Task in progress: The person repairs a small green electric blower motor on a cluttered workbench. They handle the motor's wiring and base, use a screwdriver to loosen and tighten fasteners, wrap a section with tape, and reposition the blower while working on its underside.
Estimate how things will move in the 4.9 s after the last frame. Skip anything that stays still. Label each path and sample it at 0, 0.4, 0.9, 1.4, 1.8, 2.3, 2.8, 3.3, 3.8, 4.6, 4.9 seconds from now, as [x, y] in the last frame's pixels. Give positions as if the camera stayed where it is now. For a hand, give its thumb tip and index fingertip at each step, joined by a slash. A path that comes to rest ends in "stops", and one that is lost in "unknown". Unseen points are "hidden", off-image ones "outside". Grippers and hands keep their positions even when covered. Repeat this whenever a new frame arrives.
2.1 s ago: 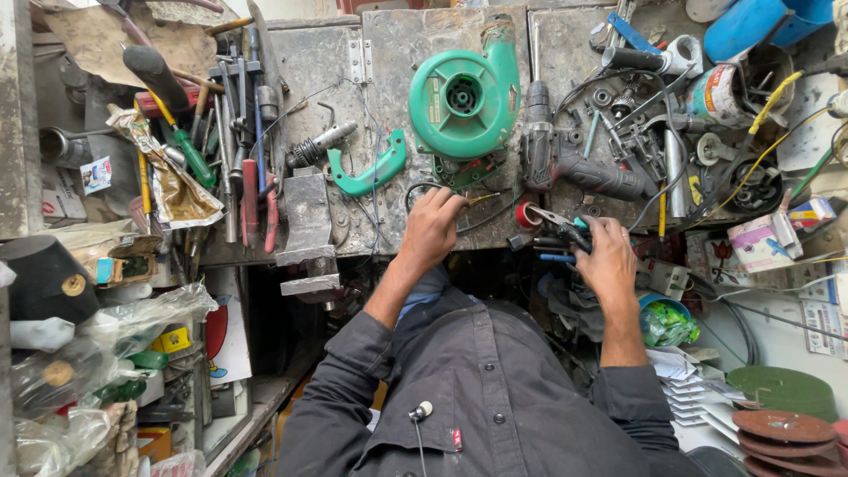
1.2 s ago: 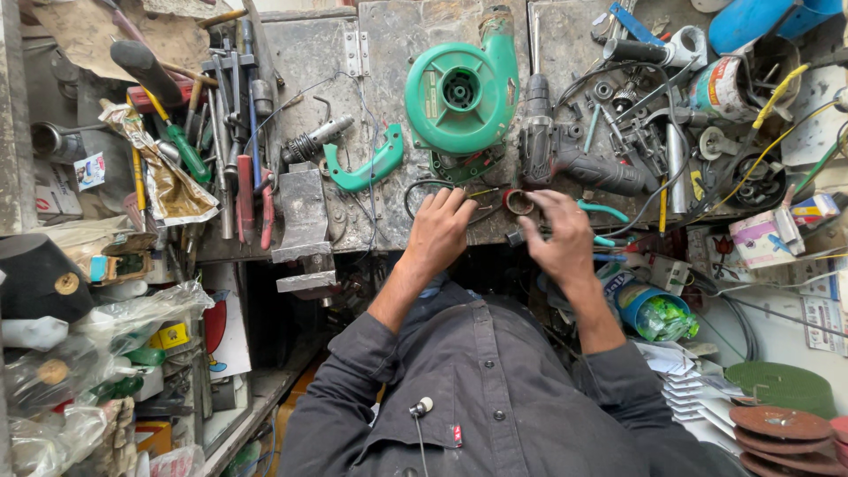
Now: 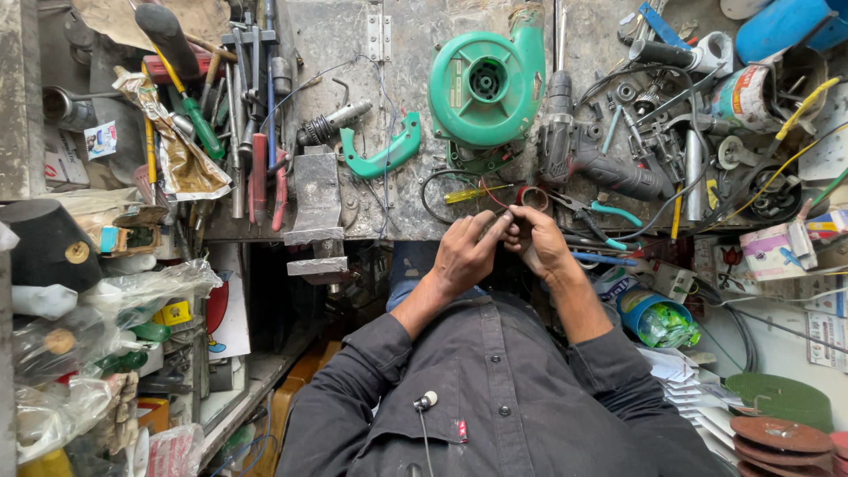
left hand: [489, 240]/[507, 215] [481, 226]/[498, 199] [490, 223]/[499, 203] [492, 222]/[500, 205] [483, 216]/[495, 201] [479, 216]/[492, 201] [482, 217]/[495, 205] [480, 218]/[490, 205] stops
right hand: [518, 206]/[516, 221] [518, 209]/[512, 224] [510, 226]/[518, 205] [513, 210]/[510, 224] [506, 220]/[519, 203] [508, 212]/[502, 214] [506, 210]/[501, 221] [502, 217]/[509, 207] [503, 205]/[502, 225] [503, 210]/[506, 208] [504, 201]/[507, 218]

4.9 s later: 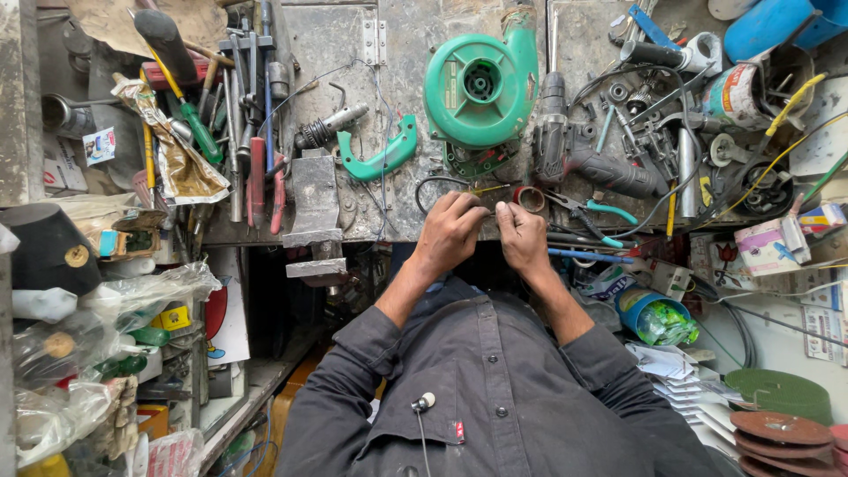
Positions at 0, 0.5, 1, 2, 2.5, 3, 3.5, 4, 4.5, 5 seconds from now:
small yellow screwdriver: [482, 191] [482, 191] [482, 191] [506, 189] [528, 129] [504, 117] [492, 116] [474, 114] [467, 110] [451, 105]
black electrical cord: [428, 184] [462, 220] [477, 218] stops
left hand: [479, 221]/[485, 211] [464, 191]/[463, 182] [472, 198]/[467, 186] [477, 194]/[491, 172] [475, 191]/[474, 192] stops
right hand: [501, 202]/[504, 219] [479, 205]/[479, 188] [508, 209]/[497, 178] [540, 217]/[547, 181] [553, 162]/[569, 153] [534, 149]/[567, 141] [527, 151]/[563, 141] [519, 154]/[550, 139] [518, 151]/[550, 137] [526, 151]/[543, 121]

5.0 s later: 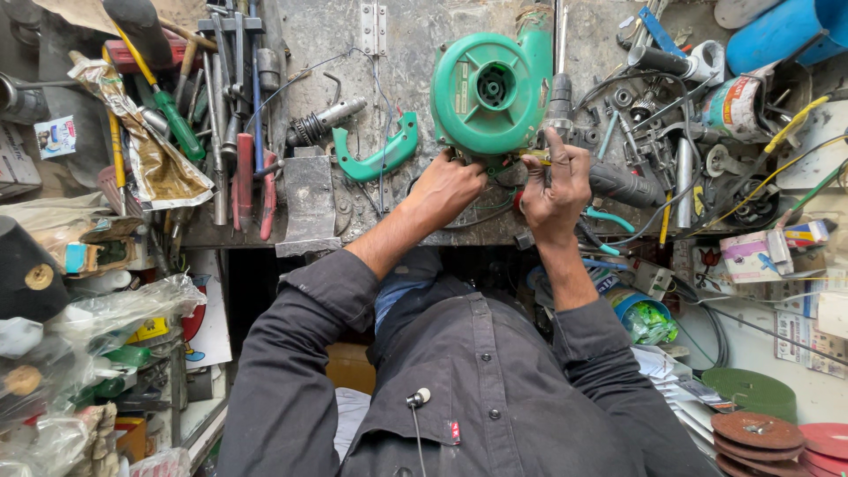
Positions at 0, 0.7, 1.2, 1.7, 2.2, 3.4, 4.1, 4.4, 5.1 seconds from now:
small yellow screwdriver: [534, 160] [533, 155] [526, 156] [529, 156] [528, 156] [534, 154] [530, 165] [518, 164] [517, 165]
right hand: [529, 156]/[551, 126] [537, 162]/[544, 138] [533, 163]/[534, 142] [537, 165]/[541, 141] [536, 162]/[536, 141] [541, 158]/[548, 135] [520, 155]/[527, 151] [504, 153]/[519, 158] [501, 153]/[517, 158]

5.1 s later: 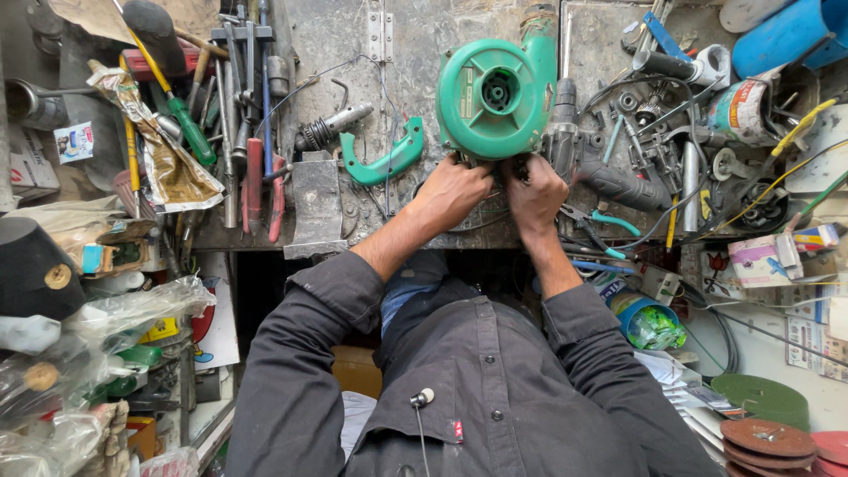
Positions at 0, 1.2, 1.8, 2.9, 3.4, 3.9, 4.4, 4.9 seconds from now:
small yellow screwdriver: [521, 170] [540, 222] [544, 226] [544, 222] [543, 234] [537, 227] stops
black electrical cord: [480, 225] [494, 222] stops
left hand: [477, 192]/[474, 192] [505, 199]/[506, 194] [506, 199]/[507, 193] [508, 205]/[520, 198] [512, 203]/[518, 196] [513, 205]/[522, 198] [507, 200]/[512, 192] [503, 196]/[504, 190]
right hand: [506, 158]/[521, 163] [517, 202]/[532, 192] [516, 206]/[541, 189] [523, 207]/[541, 193] [524, 207]/[529, 199] [526, 202]/[531, 201] [520, 202]/[525, 200] [510, 201]/[517, 197]

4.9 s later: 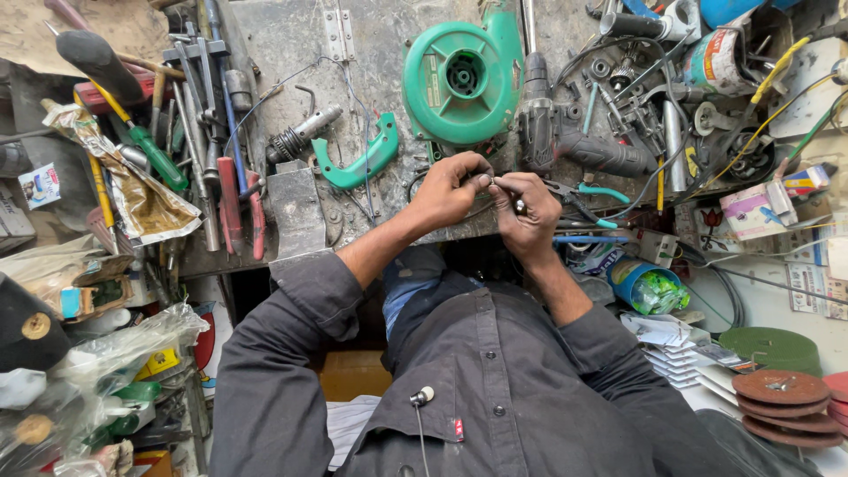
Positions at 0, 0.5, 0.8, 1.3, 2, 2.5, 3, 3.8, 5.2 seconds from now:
small yellow screwdriver: [519, 208] [516, 205] [518, 200] [525, 159] [512, 146] stops
black electrical cord: [481, 208] [478, 209] [478, 209] [479, 209] [407, 183] stops
left hand: [485, 181]/[486, 174] [483, 178]/[483, 179] [484, 177]/[484, 179] [468, 180]/[483, 156] [477, 173]/[474, 163] [472, 170]/[473, 151] stops
right hand: [493, 185]/[499, 180] [490, 185]/[497, 179] [496, 180]/[498, 179] [502, 149]/[499, 148] [487, 136]/[500, 138] [494, 138]/[492, 139] stops

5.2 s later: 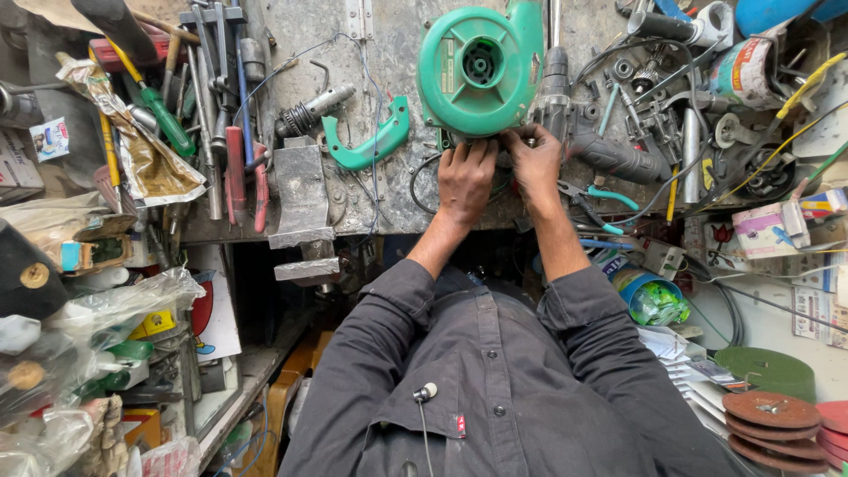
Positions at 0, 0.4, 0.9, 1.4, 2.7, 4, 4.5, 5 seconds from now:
small yellow screwdriver: [531, 143] [530, 142] [527, 144] [525, 141] [522, 139] [520, 139] [523, 161] [539, 151]
right hand: [504, 129]/[508, 135] [503, 127]/[508, 129] [504, 126]/[514, 129] [501, 124]/[510, 127] [498, 124]/[510, 127] [499, 126]/[514, 131] [511, 142]/[509, 130] [534, 148]/[533, 130]

